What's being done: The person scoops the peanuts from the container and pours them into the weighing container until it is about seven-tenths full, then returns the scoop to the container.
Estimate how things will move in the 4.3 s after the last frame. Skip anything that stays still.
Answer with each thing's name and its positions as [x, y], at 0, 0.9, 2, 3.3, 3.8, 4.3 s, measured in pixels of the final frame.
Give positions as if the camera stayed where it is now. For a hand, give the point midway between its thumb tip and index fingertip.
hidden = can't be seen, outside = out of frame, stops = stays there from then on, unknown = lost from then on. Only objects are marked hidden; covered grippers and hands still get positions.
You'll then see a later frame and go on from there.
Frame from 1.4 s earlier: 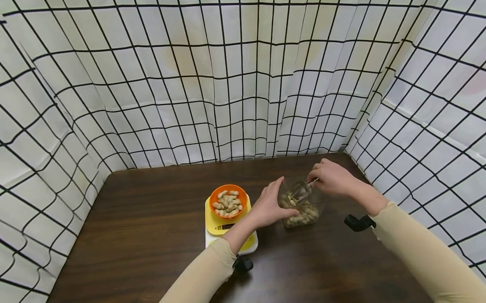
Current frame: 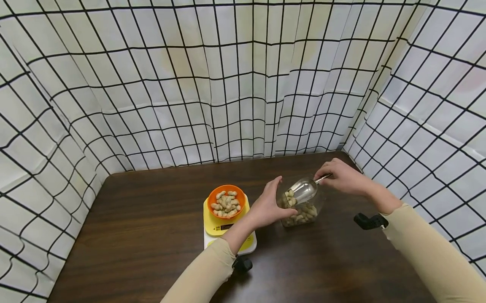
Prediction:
metal scoop: [303, 191] [305, 184] [307, 190] [308, 188] [309, 186] [310, 177]
scoopful of peanuts: [289, 199] [290, 192] [292, 196] [293, 193] [295, 190] [294, 179]
right hand: [306, 181] [310, 176] [310, 183] [312, 182] [314, 180] [316, 173]

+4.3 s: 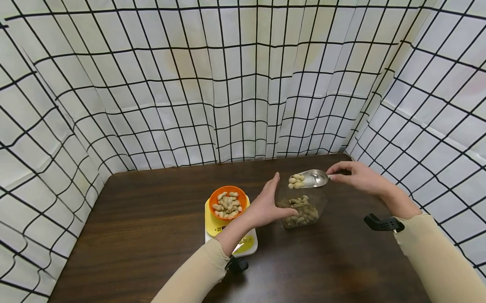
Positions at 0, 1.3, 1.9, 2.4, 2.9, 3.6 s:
metal scoop: [312, 178] [261, 180] [252, 181] [258, 181] [291, 173] [305, 194]
scoopful of peanuts: [296, 181] [247, 185] [236, 191] hidden hidden hidden
left hand: [278, 190] [210, 204] stops
right hand: [318, 175] [268, 176] [257, 174] [264, 172] [298, 165] [308, 183]

